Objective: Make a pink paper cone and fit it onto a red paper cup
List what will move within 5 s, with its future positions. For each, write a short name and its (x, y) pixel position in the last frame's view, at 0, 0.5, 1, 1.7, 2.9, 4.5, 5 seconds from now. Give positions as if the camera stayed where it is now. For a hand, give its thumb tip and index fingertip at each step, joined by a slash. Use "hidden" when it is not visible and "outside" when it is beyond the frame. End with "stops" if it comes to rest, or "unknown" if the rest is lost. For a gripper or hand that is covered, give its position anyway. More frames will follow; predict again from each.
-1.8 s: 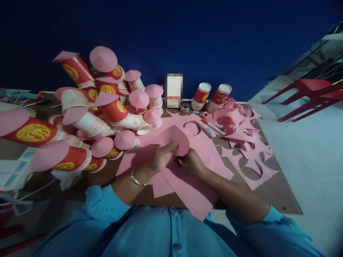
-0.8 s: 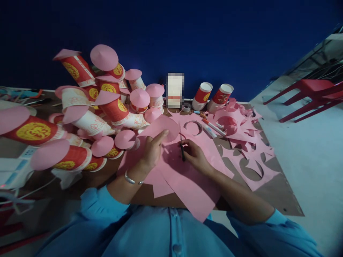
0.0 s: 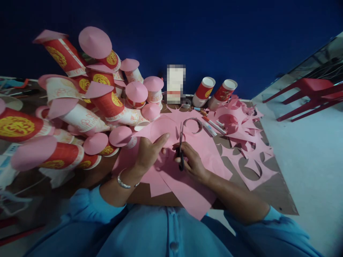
right hand: (175, 160)/(172, 148) (176, 159)/(173, 151) (177, 159)/(173, 151) stops

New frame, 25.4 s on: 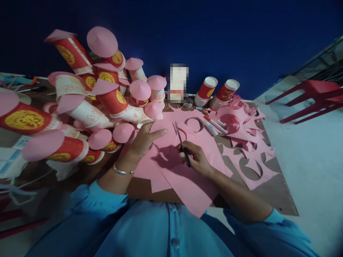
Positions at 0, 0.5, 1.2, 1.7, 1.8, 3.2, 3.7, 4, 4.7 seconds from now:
pink paper circle cutout: (163, 132) (164, 135) (164, 139) (164, 139) (164, 139) (163, 133) (163, 132) (164, 132) (172, 144)
black-handled scissors: (181, 143) (181, 144) (180, 146) (180, 146) (180, 146) (183, 141) (181, 144) (181, 144) (188, 141)
right hand: (178, 153)/(177, 152) (178, 153)/(177, 152) (178, 156)/(177, 154) (177, 155)/(176, 155) (177, 155)/(177, 155) (182, 146)/(178, 149) (179, 153)/(177, 151) (178, 152)/(176, 151) (180, 148)/(182, 146)

